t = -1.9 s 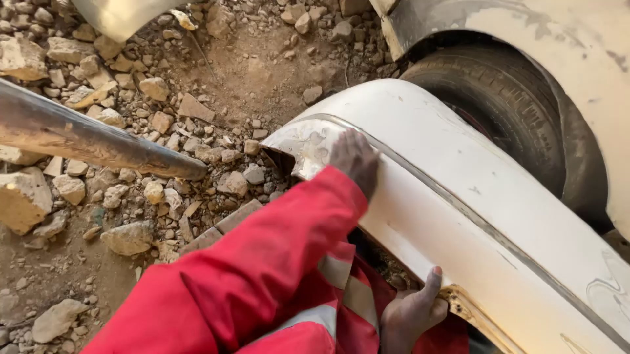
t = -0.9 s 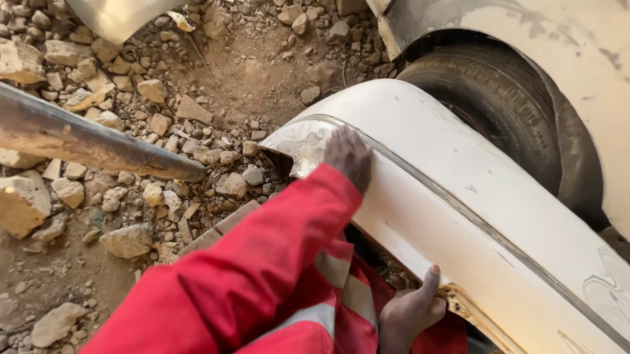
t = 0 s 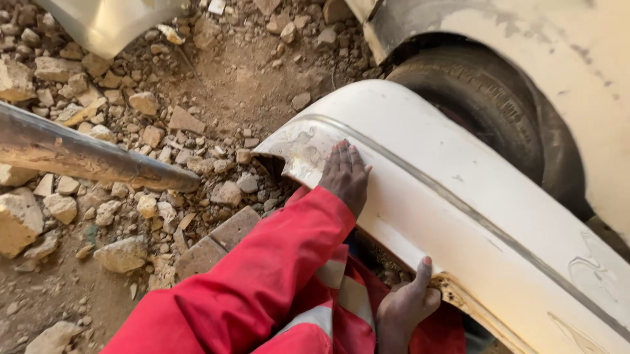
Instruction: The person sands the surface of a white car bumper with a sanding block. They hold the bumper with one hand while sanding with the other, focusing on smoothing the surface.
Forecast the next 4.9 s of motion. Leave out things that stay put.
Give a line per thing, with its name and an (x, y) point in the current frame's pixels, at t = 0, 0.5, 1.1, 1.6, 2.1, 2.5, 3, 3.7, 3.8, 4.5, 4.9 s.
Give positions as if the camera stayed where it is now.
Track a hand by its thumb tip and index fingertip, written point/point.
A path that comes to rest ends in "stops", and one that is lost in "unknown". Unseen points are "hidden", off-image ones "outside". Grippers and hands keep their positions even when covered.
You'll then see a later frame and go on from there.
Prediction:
white car bumper: (443, 202) (471, 214) (490, 239) (490, 239) (454, 213) (445, 207) stops
small brown sanding block: hidden hidden (384, 226) (386, 229) (418, 227) (390, 253) (368, 228) (371, 241) (370, 239) (373, 238) (347, 213)
left hand: (368, 169)/(352, 147) (355, 170)/(350, 150) (356, 220)/(378, 224) (359, 229)/(377, 239) (369, 241)/(372, 249) (366, 237)/(367, 244) (350, 226)/(362, 243) (341, 221)/(365, 233) (341, 221)/(365, 233) (339, 217)/(366, 230) (344, 215)/(364, 235)
right hand: (430, 261)/(413, 290) (428, 275)/(416, 276) (400, 250)/(405, 235) (391, 239)/(398, 233) (424, 237)/(425, 233) (391, 268)/(392, 253) (370, 244)/(367, 233) (382, 259)/(370, 244) (378, 253)/(369, 239) (373, 254)/(373, 239) (354, 229)/(341, 215)

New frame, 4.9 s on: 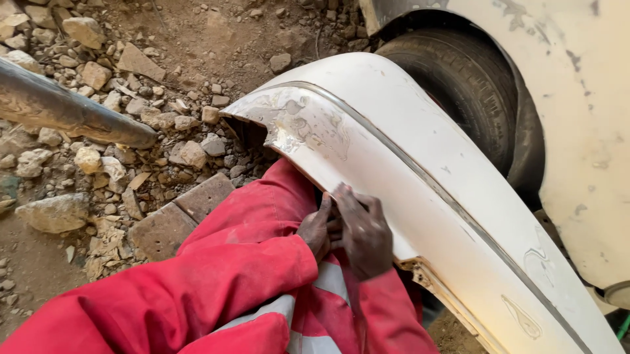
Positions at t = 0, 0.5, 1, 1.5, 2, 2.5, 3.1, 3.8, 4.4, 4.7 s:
small brown sanding block: (342, 192) (348, 198) (355, 206) (355, 216) (356, 219) (355, 216) (348, 214) (345, 213) (359, 218) (316, 169)
right hand: (347, 209)/(336, 194) (355, 220)/(341, 198) (360, 223)/(349, 205) (368, 234)/(355, 211) (367, 240)/(355, 223) (367, 238)/(354, 219) (364, 238)/(345, 213) (359, 234)/(346, 214) (369, 236)/(359, 214) (324, 186)/(309, 169)

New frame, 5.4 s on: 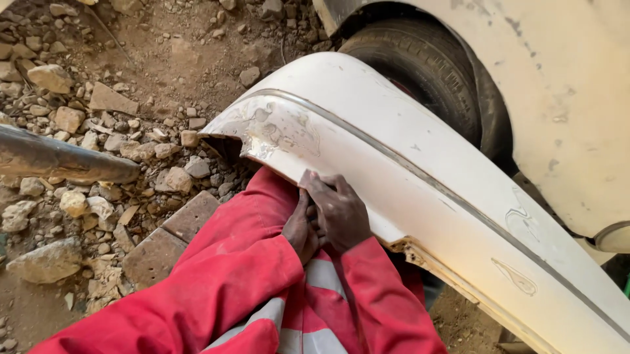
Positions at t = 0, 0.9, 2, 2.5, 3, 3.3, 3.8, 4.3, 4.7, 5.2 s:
white car bumper: (413, 182) (400, 170) (408, 176) (408, 177) (408, 176) (413, 180) (414, 178) (413, 185) (412, 182) (409, 181)
small brown sanding block: (307, 179) (350, 212) (312, 182) (328, 190) (358, 211) (310, 178) (363, 213) (383, 233) (326, 190) (344, 200)
left hand: (304, 190)/(326, 209) (304, 191)/(339, 207) (311, 185)/(335, 203) (304, 190)/(331, 207) (300, 191)/(334, 204) (307, 193)/(331, 207) (301, 187)/(333, 205) (300, 196)/(332, 211) (300, 192)/(328, 209) (298, 190)/(324, 209)
right hand: (324, 196)/(310, 182) (373, 232)/(346, 209) (322, 198)/(310, 185) (341, 211)/(323, 189) (378, 232)/(361, 211) (318, 198)/(312, 183) (372, 229)/(361, 217) (395, 252)/(387, 234) (335, 210)/(322, 192) (352, 218)/(336, 202)

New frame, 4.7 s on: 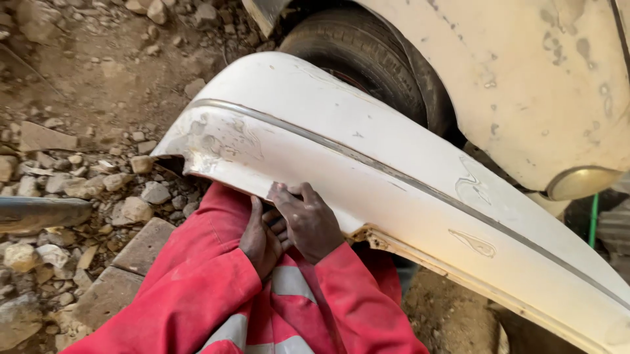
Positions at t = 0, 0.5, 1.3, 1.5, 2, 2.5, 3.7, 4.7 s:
small brown sanding block: (276, 191) (295, 198) (259, 185) (281, 195) (256, 179) (324, 207) (299, 195) (287, 192)
left hand: (254, 198)/(289, 210) (252, 196)/(285, 210) (257, 193)/(288, 200) (258, 201)/(287, 212) (254, 175)/(289, 186) (252, 194)/(291, 203) (259, 190)/(288, 205) (257, 191)/(290, 203)
right hand: (289, 210)/(272, 194) (306, 214)/(288, 202) (269, 200)/(253, 184) (300, 214)/(276, 195) (268, 196)/(254, 178) (345, 223)/(324, 207) (303, 216)/(294, 207) (296, 218)/(283, 194)

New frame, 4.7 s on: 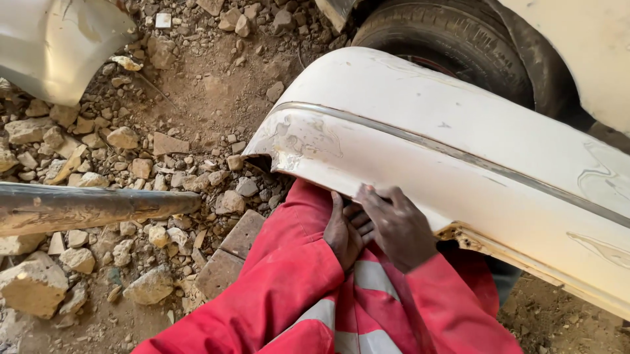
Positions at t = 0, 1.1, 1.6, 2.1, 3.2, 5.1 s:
white car bumper: (443, 160) (449, 166) (451, 165) (446, 165) (421, 150) (440, 163)
small brown sanding block: (363, 194) (335, 190) (318, 175) (434, 214) (467, 288) hidden
left hand: (334, 192)/(366, 204) (339, 192)/(367, 195) (338, 192)/(372, 199) (333, 202)/(359, 217) (358, 209)/(371, 213) (281, 189)/(254, 168)
right hand: (373, 220)/(360, 196) (343, 208)/(334, 196) (330, 186)/(320, 181) (445, 231)/(439, 211) (499, 311)/(472, 275) unknown

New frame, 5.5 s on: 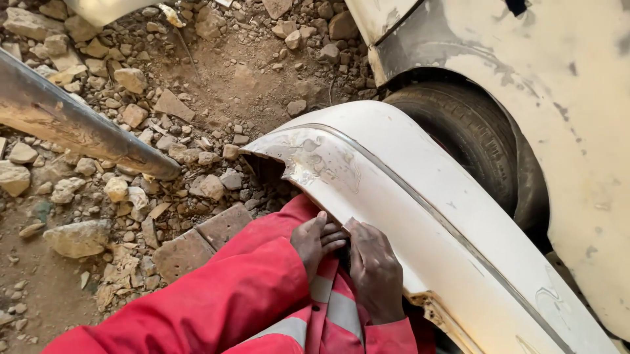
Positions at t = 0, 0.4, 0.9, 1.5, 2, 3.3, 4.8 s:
small brown sanding block: (351, 227) (356, 236) (342, 215) (342, 208) (319, 184) (366, 224) (352, 213)
left hand: (324, 212)/(337, 220) (317, 207)/(335, 220) (298, 201)/(337, 219) (300, 198)/(336, 213) (294, 205)/(321, 221) (305, 201)/(337, 218) (306, 203)/(335, 221)
right hand: (356, 241)/(350, 222) (372, 260)/(351, 231) (351, 235)/(338, 215) (344, 222)/(338, 207) (315, 200)/(315, 197) (367, 240)/(359, 227) (359, 232)/(350, 220)

